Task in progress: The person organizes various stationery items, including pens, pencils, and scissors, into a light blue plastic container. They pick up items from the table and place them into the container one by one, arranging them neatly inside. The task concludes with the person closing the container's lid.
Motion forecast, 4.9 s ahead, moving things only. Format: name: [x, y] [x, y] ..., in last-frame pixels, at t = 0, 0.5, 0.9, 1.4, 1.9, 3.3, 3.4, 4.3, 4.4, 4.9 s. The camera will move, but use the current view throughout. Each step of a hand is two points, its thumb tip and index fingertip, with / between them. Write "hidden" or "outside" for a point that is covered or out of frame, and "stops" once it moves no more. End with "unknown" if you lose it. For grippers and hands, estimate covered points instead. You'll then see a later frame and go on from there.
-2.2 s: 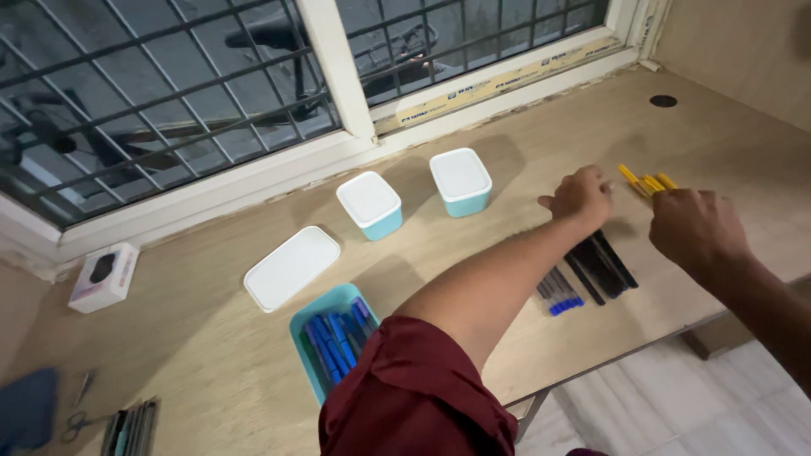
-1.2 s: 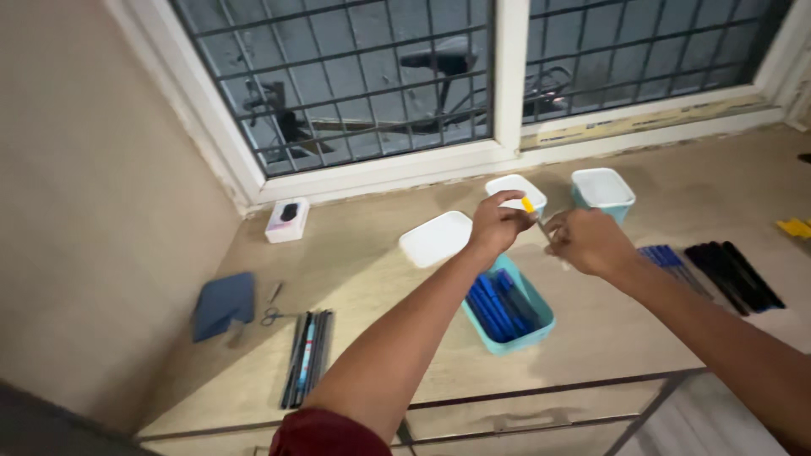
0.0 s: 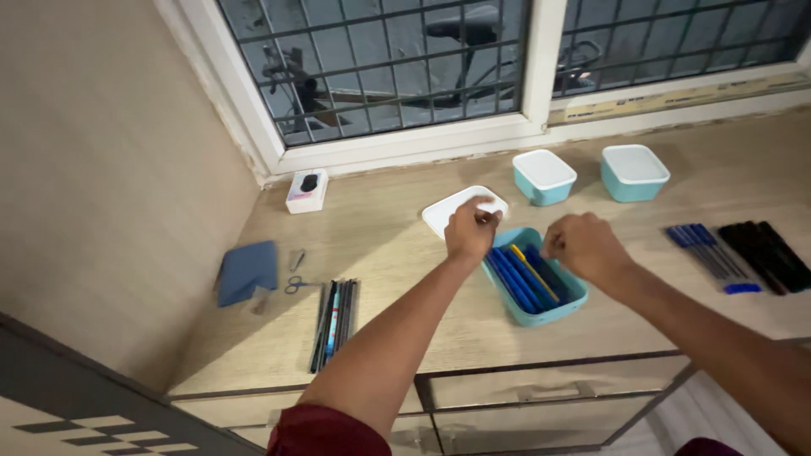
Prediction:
yellow-capped pen: outside outside outside outside [777, 214] [564, 227] [567, 229] [525, 244] [521, 250] [511, 266]
yellow-capped pen: outside outside outside outside [780, 212] [564, 226] [568, 229] [539, 232] stops
yellow-capped pen: outside outside outside outside [786, 209] [567, 222] [571, 225] [545, 222] stops
yellow-capped pen: outside outside outside outside [781, 212] [569, 220] [572, 223] [549, 218] stops
left hand: [499, 214]/[494, 203] [585, 180]/[583, 153] [722, 195]/[724, 178] [783, 210]/[792, 207] [714, 183]/[724, 180] [505, 202]/[514, 201] [499, 209]/[507, 207] [478, 249]/[484, 245] stops
right hand: [550, 251]/[551, 256] [717, 219]/[708, 217] outside outside outside/[801, 222] [596, 247]/[591, 247] [591, 253]/[592, 251] [562, 262]/[552, 252] [559, 264]/[543, 251] [551, 274]/[547, 275]

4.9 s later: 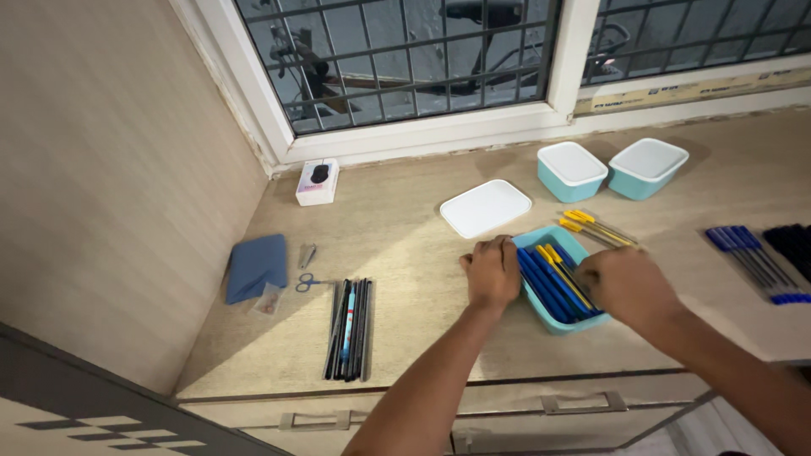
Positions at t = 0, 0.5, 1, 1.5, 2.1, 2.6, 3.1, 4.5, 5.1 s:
yellow-capped pen: [569, 274] [567, 248] stops
yellow-capped pen: [593, 236] [593, 236] [619, 227] [584, 246] hidden hidden hidden [570, 248] [570, 248]
yellow-capped pen: [599, 231] [599, 231] [599, 231] [599, 231] [599, 231] [599, 231] [599, 231] [592, 219] [603, 214]
right hand: [585, 275]/[580, 276] [634, 256]/[625, 252] [636, 259]/[640, 249] [609, 284]/[614, 284] [536, 287]/[560, 258] [535, 286]/[555, 253] [534, 289]/[553, 259] [622, 247]/[612, 240] [614, 243]/[602, 237]

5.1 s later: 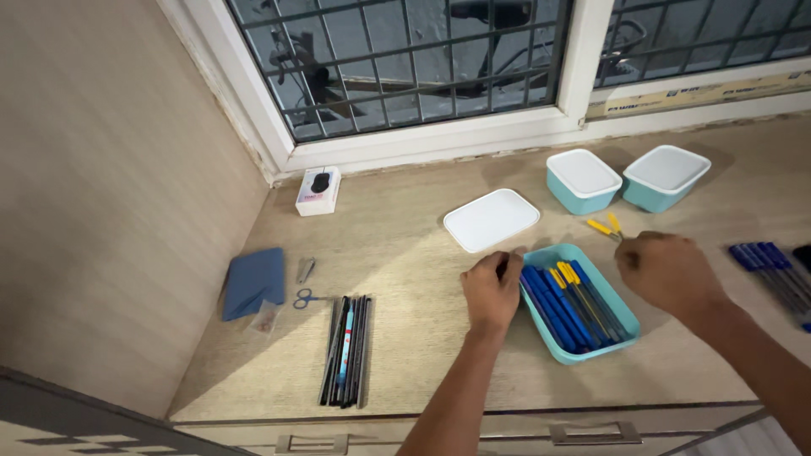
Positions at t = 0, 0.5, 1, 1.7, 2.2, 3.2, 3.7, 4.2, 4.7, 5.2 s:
large light blue plastic container: [577, 304] [577, 304] [577, 304] [577, 304] [577, 304] [577, 304] [577, 304] [561, 296] [542, 295] [540, 300]
yellow-capped pen: [618, 233] [613, 260] [593, 310] [563, 295] stops
yellow-capped pen: [608, 232] [608, 232] [608, 232] [608, 232] [620, 235] [582, 289] hidden hidden hidden [554, 286]
left hand: [520, 252]/[515, 271] [516, 250]/[513, 272] [519, 252]/[517, 268] [514, 251]/[512, 269] [515, 250]/[514, 269] [515, 252]/[512, 272] [514, 257]/[511, 269] [488, 269]/[487, 282] [466, 278]/[467, 289] [460, 240]/[439, 244]
right hand: [629, 260]/[617, 252] [596, 249]/[602, 247] [572, 291]/[577, 277] [590, 270]/[583, 266] [641, 254]/[625, 240] [580, 294]/[565, 267] [526, 313]/[541, 271] [529, 338]/[510, 276] [515, 360]/[490, 288] [514, 254]/[509, 251]

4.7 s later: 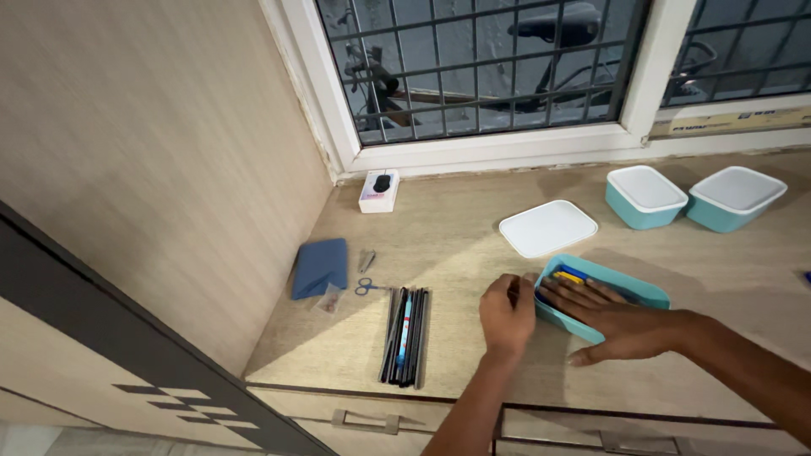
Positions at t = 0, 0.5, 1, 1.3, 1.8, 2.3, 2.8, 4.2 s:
large light blue plastic container: [602, 301] [598, 309] [595, 313] [595, 313] [595, 313] [595, 318] [600, 315] [652, 304]
white rectangular lid: [547, 228] [547, 228] [533, 223] [539, 211] [580, 269] [595, 301] [601, 298] [706, 262]
left hand: [526, 277]/[525, 288] [519, 243]/[497, 245] [516, 239]/[497, 231] [517, 229]/[494, 220] [511, 231]/[512, 231] [554, 278]/[543, 255] [544, 263]/[549, 258] [597, 241]/[597, 256]
right hand: [570, 361]/[547, 291] [575, 259]/[569, 257] [551, 232]/[565, 200] [562, 210]/[571, 190] [645, 280]/[622, 273] [649, 301]/[638, 277] [622, 300]/[636, 276] [796, 291]/[794, 284]

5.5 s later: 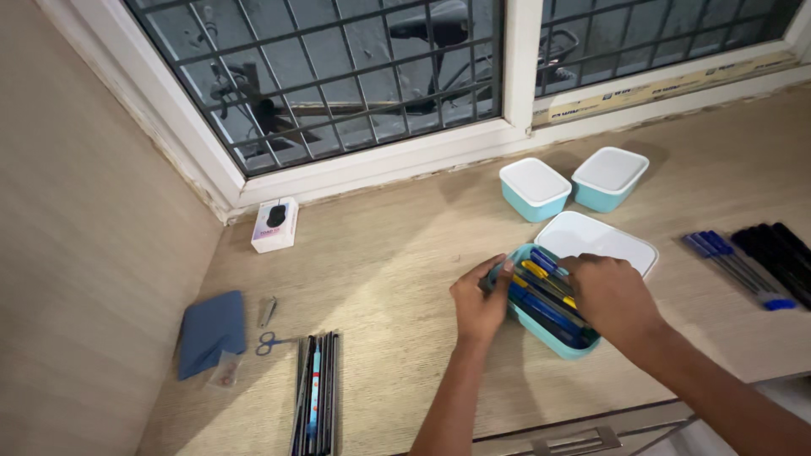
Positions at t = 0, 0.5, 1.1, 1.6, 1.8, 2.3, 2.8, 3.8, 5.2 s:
blue-capped clear pen: [726, 269] [726, 269] [726, 269] [726, 269] [726, 269] [723, 260] [721, 252] [636, 236] [567, 309]
left hand: [510, 262]/[502, 256] [509, 263]/[501, 257] [498, 261]/[498, 258] [498, 259]/[497, 259] [495, 264]/[494, 259] [547, 227]/[537, 218] [689, 238]/[687, 229] [628, 235]/[630, 209] [498, 269]/[502, 271]
right hand: [575, 281]/[560, 269] [575, 292]/[568, 290] [526, 300]/[517, 268] [526, 310]/[513, 279] [521, 308]/[511, 275] [655, 245]/[644, 238] [734, 271]/[741, 271] [644, 227]/[619, 225] [549, 302]/[554, 297]

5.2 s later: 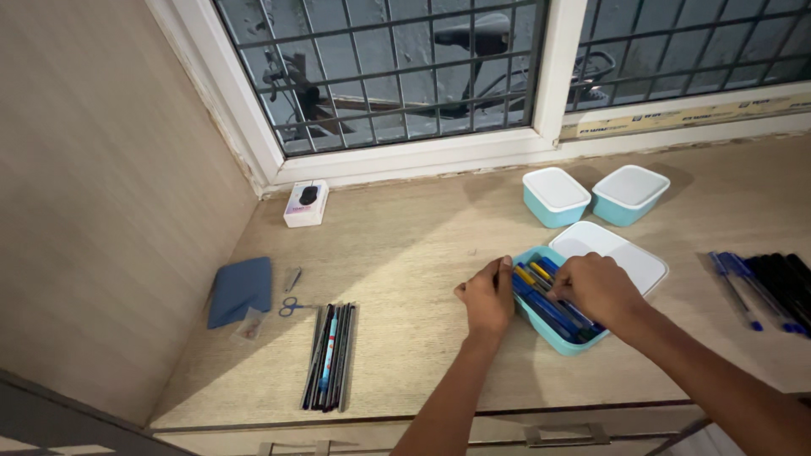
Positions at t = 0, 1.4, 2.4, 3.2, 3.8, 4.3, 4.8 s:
blue-capped clear pen: [735, 291] [735, 291] [715, 270] [559, 265] [558, 240] [565, 306] hidden
left hand: [506, 261]/[509, 265] [515, 239]/[514, 242] [610, 207]/[617, 204] [522, 243]/[527, 264] [512, 242]/[523, 255] stops
right hand: [550, 297]/[556, 294] [561, 281]/[555, 262] [715, 274]/[716, 286] [555, 285]/[561, 271] [577, 245]/[565, 243] [544, 297]/[565, 289] [536, 307]/[531, 269]

